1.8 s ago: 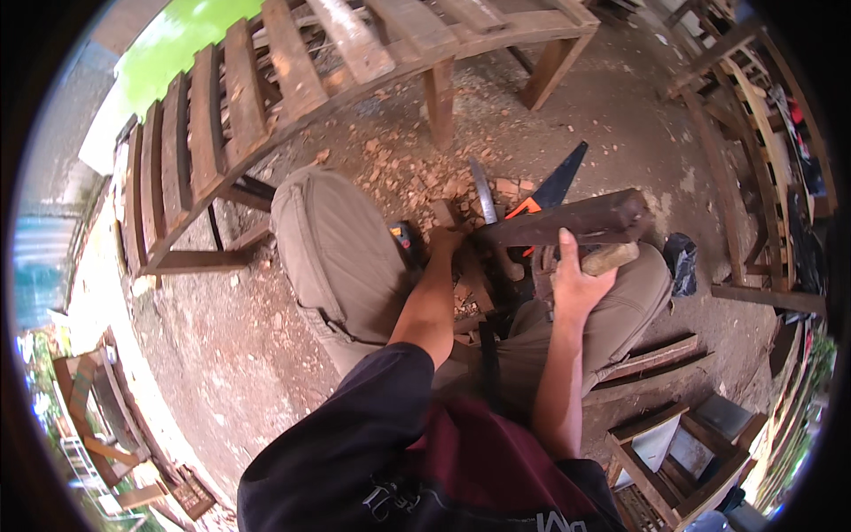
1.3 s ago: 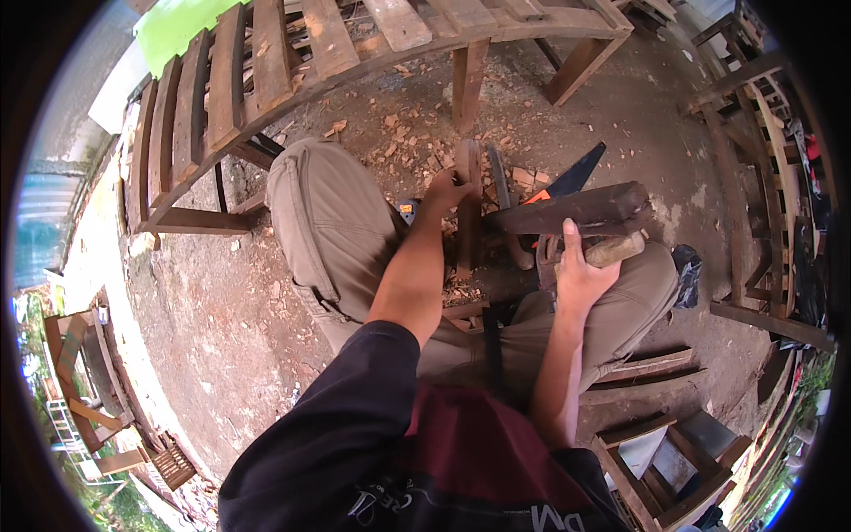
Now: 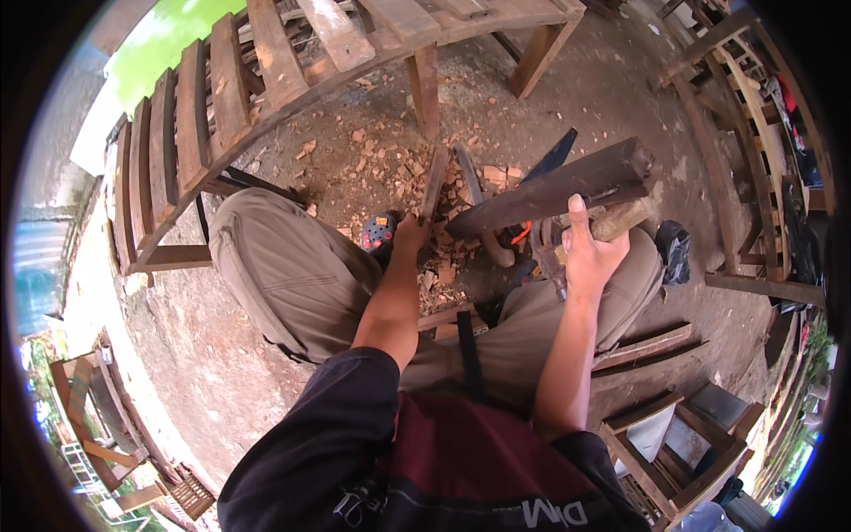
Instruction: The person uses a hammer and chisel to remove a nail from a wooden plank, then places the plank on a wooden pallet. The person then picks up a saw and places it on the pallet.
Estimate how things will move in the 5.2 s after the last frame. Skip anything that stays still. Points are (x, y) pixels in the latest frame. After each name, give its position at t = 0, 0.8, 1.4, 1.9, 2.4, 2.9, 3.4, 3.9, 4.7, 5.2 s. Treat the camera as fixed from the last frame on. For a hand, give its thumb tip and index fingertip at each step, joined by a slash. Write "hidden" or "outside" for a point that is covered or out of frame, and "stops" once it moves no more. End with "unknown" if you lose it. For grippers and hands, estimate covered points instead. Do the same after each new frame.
long dark wooden plank: (558, 190) (544, 190) (448, 202) (442, 221) (436, 219) (446, 218) (446, 179) stops
wooden-handled claw hammer: (592, 235) (580, 228) (501, 193) (518, 210) (500, 195) (531, 169) (610, 70) (453, 160) (446, 135) (448, 158)
short wooden batten: (431, 196) (415, 198) stops
left hand: (432, 223)/(413, 220) (381, 190)/(385, 176) (451, 184)/(449, 189) (444, 196)/(431, 204) (411, 177)/(410, 183) (427, 174)/(428, 184) (424, 182)/(430, 189) (441, 188)/(437, 185) (445, 163)/(437, 150) (433, 164)/(457, 179)
right hand: (575, 199)/(592, 195) (552, 198)/(566, 191) (488, 159)/(496, 171) (509, 172)/(511, 178) (487, 156)/(486, 173) (530, 126)/(525, 145) unknown

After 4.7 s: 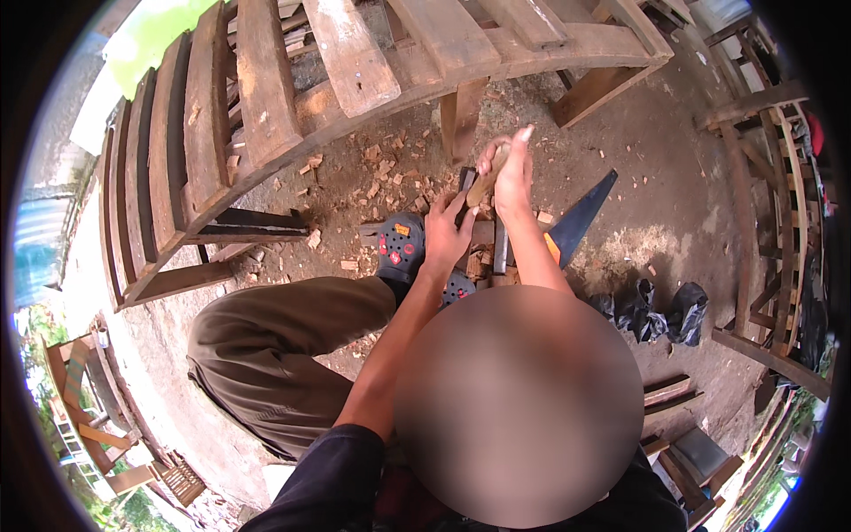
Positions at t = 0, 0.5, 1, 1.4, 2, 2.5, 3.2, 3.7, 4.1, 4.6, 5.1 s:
wooden-handled claw hammer: (481, 186) (480, 217) (475, 212) (468, 220) (467, 204) (472, 236) (456, 225) (465, 182) (465, 175) (472, 198) (470, 196)
small dark wood block: hidden hidden hidden hidden hidden hidden (522, 261) (515, 251) (469, 233) (475, 234) (480, 232)
left hand: (473, 208)/(466, 189) (458, 201)/(483, 222) (479, 189)/(493, 196) (472, 190)/(486, 201) (471, 177)/(495, 189) (458, 214)/(463, 220) (486, 224)/(474, 226) (488, 148)/(479, 166) (484, 131)/(472, 151) (495, 174)/(487, 189) (493, 173)/(487, 186)
right hand: (520, 125)/(493, 159) (495, 189)/(485, 213) (472, 168)/(471, 196) (464, 201)/(460, 218) (476, 162)/(471, 185) (467, 216)/(462, 234) (506, 270)/(520, 253) (515, 264)/(532, 243) (459, 243)/(496, 215) (473, 249)/(499, 227) (506, 286)/(507, 267)

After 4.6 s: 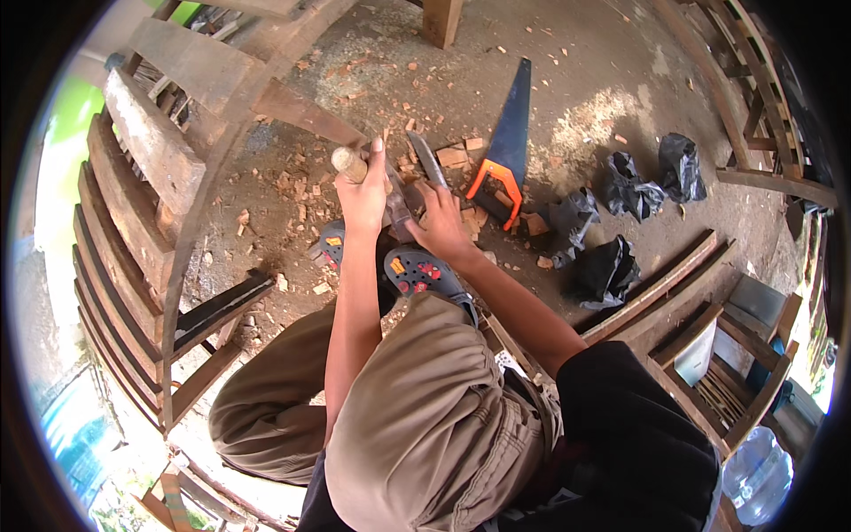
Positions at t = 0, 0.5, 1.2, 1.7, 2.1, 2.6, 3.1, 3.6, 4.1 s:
wooden-handled claw hammer: (370, 180) (368, 179) (357, 161) (354, 164) (364, 168) (354, 166) (356, 171) (350, 167) (350, 175)
small light wood block: hidden (495, 201) (418, 196) (404, 181) (397, 177) stops
small light wood wedge: (452, 156) (452, 156) (452, 156) (452, 156) (452, 156) (437, 165) (438, 168) (415, 187) (398, 175)
left hand: (378, 143)/(380, 161) (376, 143)/(379, 159) (355, 111)/(354, 126) (353, 117)/(352, 133) (369, 129)/(368, 147) (358, 122)/(351, 137) (357, 126)/(358, 135) (353, 118)/(346, 137) (354, 127)/(350, 138)
right hand: (416, 217)/(427, 183) (475, 230)/(466, 211) (416, 217)/(433, 182) (398, 206)/(406, 161) (453, 185)/(462, 156) (451, 175)/(454, 156) (441, 180)/(453, 164) (423, 189)/(428, 182) (401, 189)/(406, 183)

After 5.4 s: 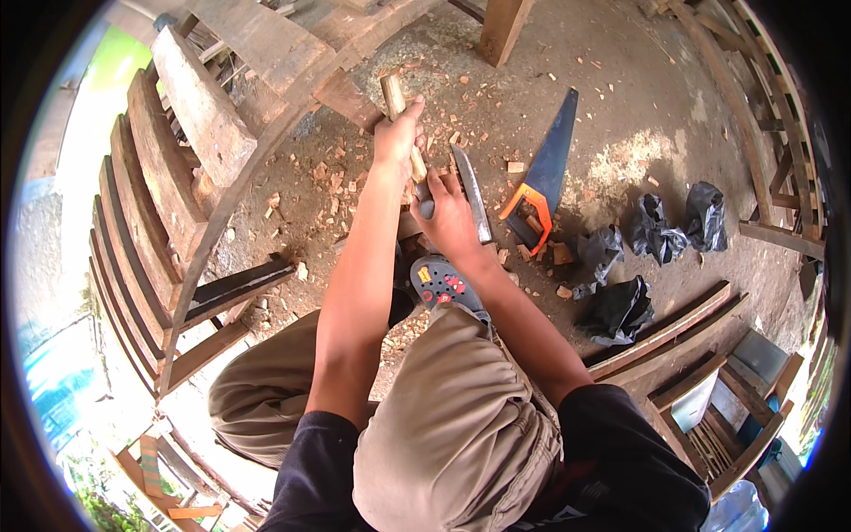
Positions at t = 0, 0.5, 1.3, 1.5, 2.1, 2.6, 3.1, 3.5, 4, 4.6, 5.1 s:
long dark wooden plank: (435, 237) (435, 237) (435, 237) (435, 237) (435, 237) (435, 237) (436, 254) (465, 261) (486, 298) (303, 382) (324, 320)
wooden-handled claw hammer: (410, 149) (414, 158) (436, 239) (485, 272) (569, 254) (727, 240) (622, 194) hidden hidden hidden hidden
small light wood block: (436, 186) (436, 186) (436, 186) (436, 186) (494, 157) (609, 115) stops
small light wood wedge: hidden hidden hidden (430, 190) (546, 155) (611, 131) (657, 116) stops
left hand: (424, 99)/(417, 111) (366, 121)/(417, 123) (386, 189)/(438, 180) (376, 213)/(410, 217) (413, 175)/(449, 170) (405, 214)/(409, 216) (453, 238)/(426, 227) (466, 225)/(455, 199) (487, 205)/(458, 155) (301, 210)/(297, 162) (244, 193)/(258, 181)
right hand: (417, 203)/(432, 170) (419, 159)/(444, 119) (435, 200)/(431, 221) (514, 238)/(502, 263) (590, 228)/(572, 250) (813, 171)/(799, 229) (607, 139)/(612, 155) (553, 161)/(564, 161) (511, 112)/(528, 90) (550, 138)/(555, 129) (455, 260)/(488, 208)

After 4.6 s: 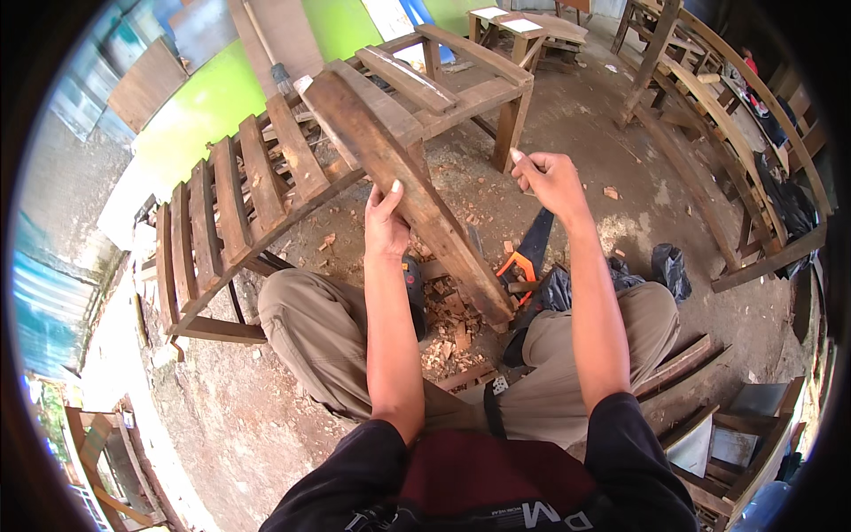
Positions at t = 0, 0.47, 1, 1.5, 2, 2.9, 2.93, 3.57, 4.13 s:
long dark wooden plank: (410, 193) (409, 208) (366, 196) (310, 230) (306, 200) (413, 52) (407, 55) (369, 72) (376, 69)
left hand: (401, 182)/(399, 168) (362, 176)/(367, 178) (308, 190)/(341, 166) (270, 254)/(284, 206) (263, 220)/(285, 174) (377, 92)/(367, 100) (371, 96)/(359, 103) (378, 103)/(363, 115) (373, 105)/(359, 119)
right hand: (514, 168)/(519, 169) (469, 210)/(487, 206) (469, 228)/(486, 190) (459, 249)/(460, 179) (456, 224)/(464, 168) (451, 101)/(471, 114) (441, 103)/(461, 115) (386, 105)/(414, 95) (390, 97)/(422, 79)

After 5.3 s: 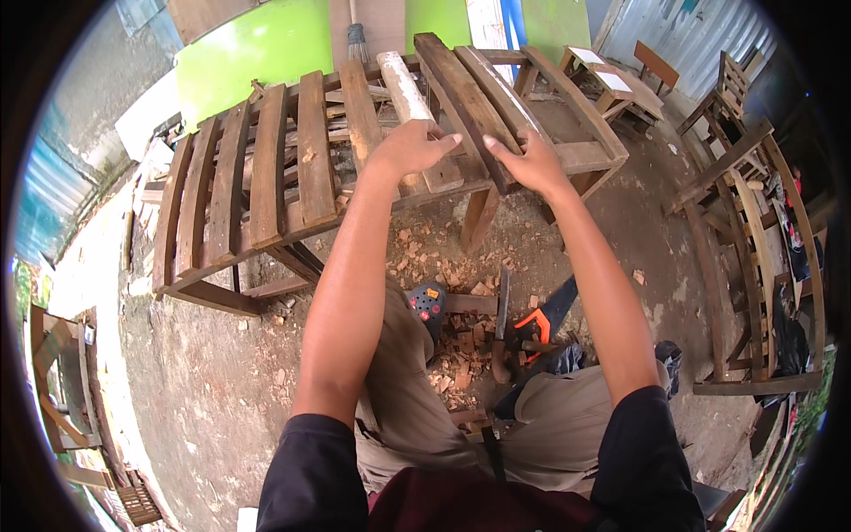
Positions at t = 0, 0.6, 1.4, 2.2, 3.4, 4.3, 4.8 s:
long dark wooden plank: (464, 106) (472, 108) (481, 112) (481, 112) (471, 116) (459, 97) (463, 109)
short wooden batten: (467, 303) (467, 303) (467, 303) (442, 301) (379, 202) hidden hidden
left hand: (458, 140)/(437, 140) (469, 148)/(454, 143) (431, 171)/(434, 165) (430, 216)/(427, 198) (307, 225)/(306, 213) (298, 191)/(300, 200) (399, 151)/(397, 163)
right hand: (486, 142)/(523, 139) (500, 194)/(528, 156) (541, 185)/(546, 192) (462, 309)/(467, 291) (498, 221)/(534, 196) (471, 162)/(507, 134) (477, 159)/(507, 140)

